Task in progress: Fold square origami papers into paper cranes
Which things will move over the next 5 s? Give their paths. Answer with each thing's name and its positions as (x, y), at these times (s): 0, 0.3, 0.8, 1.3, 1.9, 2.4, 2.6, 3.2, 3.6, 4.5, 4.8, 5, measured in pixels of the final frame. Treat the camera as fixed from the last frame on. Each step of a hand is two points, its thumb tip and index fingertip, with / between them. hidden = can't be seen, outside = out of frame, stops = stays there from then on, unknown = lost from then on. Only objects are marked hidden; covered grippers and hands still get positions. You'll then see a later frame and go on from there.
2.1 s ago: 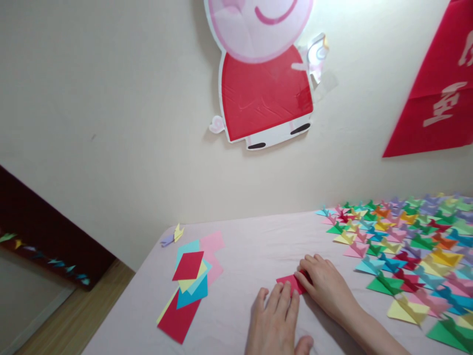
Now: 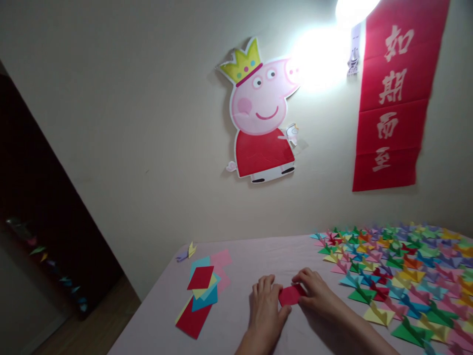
red origami paper: (290, 295) (289, 295) (288, 284) (279, 276) (281, 286) (288, 287) (287, 286) (285, 287) (285, 287) (286, 284) (287, 275) (282, 270)
left hand: (286, 307)/(283, 290) (286, 302)/(286, 285) (284, 301)/(279, 277) (273, 266)/(268, 259) (280, 275)/(276, 268) (285, 281)/(287, 280) (283, 281)/(286, 284) (281, 279)/(283, 285) (282, 277)/(283, 285) (280, 275)/(279, 279) (286, 276)/(288, 287) (282, 274)/(283, 286)
right hand: (306, 298)/(294, 286) (306, 301)/(290, 286) (288, 283)/(293, 292) (291, 279)/(285, 271) (293, 283)/(290, 287) (293, 282)/(292, 286) (291, 281)/(293, 289) (288, 286)/(287, 286) (287, 285)/(290, 292) (292, 281)/(294, 287) (296, 281)/(292, 285) (298, 285)/(285, 280)

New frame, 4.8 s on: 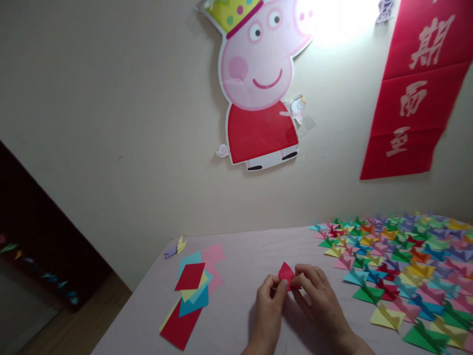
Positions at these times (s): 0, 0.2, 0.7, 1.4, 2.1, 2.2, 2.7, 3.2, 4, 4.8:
red origami paper: (287, 276) (280, 271) (285, 281) (288, 291) (284, 283) (285, 284) (289, 289) (291, 295) (288, 292) (287, 294)
left hand: (285, 279)/(287, 289) (281, 276)/(281, 288) (279, 282)/(287, 287) (283, 283)/(284, 292) (289, 285)/(289, 290) (289, 285)/(290, 292) (287, 294)/(289, 304) (290, 322)/(294, 300) (289, 330)/(291, 304) (290, 327)/(291, 310)
right hand: (296, 284)/(292, 288) (298, 288)/(284, 282) (292, 287)/(284, 282) (289, 284)/(293, 292) (290, 281)/(293, 289) (290, 281)/(292, 289) (291, 278)/(296, 288) (293, 279)/(291, 282) (293, 290)/(295, 299) (291, 288)/(294, 295)

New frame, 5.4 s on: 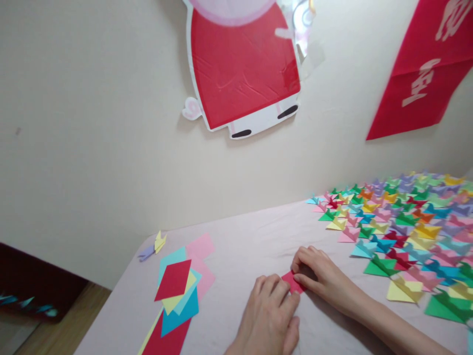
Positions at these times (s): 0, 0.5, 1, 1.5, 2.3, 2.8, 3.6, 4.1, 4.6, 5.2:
red origami paper: (293, 282) (292, 281) (293, 284) (294, 294) (296, 293) (292, 292) (295, 292) (292, 290) (292, 292) (291, 294)
left hand: (298, 321)/(304, 298) (297, 322)/(303, 300) (299, 323)/(301, 296) (297, 310)/(296, 288) (294, 303)/(301, 310) (284, 294)/(289, 300) (282, 291)/(287, 288) (284, 292)/(288, 288) (286, 299)/(290, 293) (278, 304)/(284, 286)
right hand: (298, 273)/(298, 276) (302, 281)/(296, 274) (304, 266)/(298, 263) (304, 294)/(299, 299) (307, 289)/(300, 299) (297, 288)/(302, 297) (303, 288)/(301, 295) (298, 290)/(299, 294) (305, 288)/(298, 292) (306, 289)/(298, 291)

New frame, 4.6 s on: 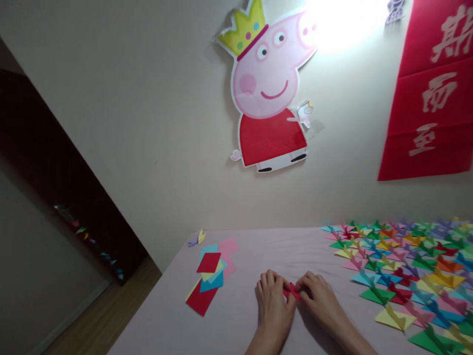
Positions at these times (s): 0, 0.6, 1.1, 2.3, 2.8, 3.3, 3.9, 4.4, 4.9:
red origami paper: (292, 291) (291, 293) (293, 291) (297, 302) (298, 299) (294, 297) stops
left hand: (286, 293)/(289, 290) (280, 297)/(287, 286) (289, 297)/(292, 291) (291, 317)/(301, 305) (288, 320)/(303, 309) (289, 319)/(302, 310) (290, 324)/(304, 312) stops
right hand: (304, 292)/(297, 294) (305, 293)/(298, 293) (299, 292)/(299, 296) (304, 305)/(304, 312) (308, 299)/(305, 305) (300, 292)/(304, 301) (300, 292)/(302, 299) (299, 293)/(302, 298) (303, 294)/(301, 292)

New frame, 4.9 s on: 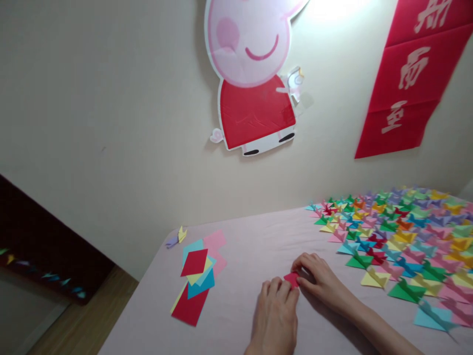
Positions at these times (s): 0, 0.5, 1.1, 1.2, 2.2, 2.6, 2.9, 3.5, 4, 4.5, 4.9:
left hand: (292, 311)/(300, 292) (290, 314)/(298, 297) (285, 294)/(301, 273) (286, 286)/(300, 276) (283, 286)/(287, 291) (279, 282)/(282, 286) (277, 281)/(281, 285) (277, 282)/(282, 282) (275, 283)/(282, 281) (276, 283)/(282, 282) (281, 285)/(284, 281)
right hand: (298, 276)/(296, 276) (306, 278)/(295, 272) (304, 276)/(301, 280) (301, 279)/(296, 280) (298, 287)/(292, 290) (292, 279)/(295, 286) (293, 277)/(295, 284) (292, 278)/(294, 281) (300, 281)/(292, 280) stops

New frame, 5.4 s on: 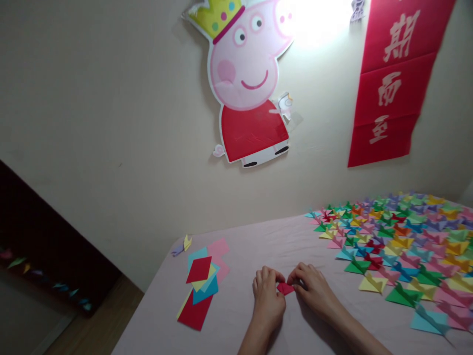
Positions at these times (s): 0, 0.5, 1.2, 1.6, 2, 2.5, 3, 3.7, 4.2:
left hand: (274, 297)/(284, 285) (278, 283)/(284, 285) (281, 281)/(281, 286) (280, 283)/(281, 283) (282, 286)/(285, 287) (277, 284)/(281, 280) (276, 290)/(290, 288) (281, 285)/(289, 288) (281, 280)/(285, 285)
right hand: (298, 285)/(289, 287) (291, 287)/(291, 290) (287, 280)/(290, 286) (289, 277)/(292, 284) (288, 281)/(291, 287) (291, 280)/(291, 282) (294, 289)/(289, 296) (298, 283)/(294, 287) (294, 280)/(292, 284)

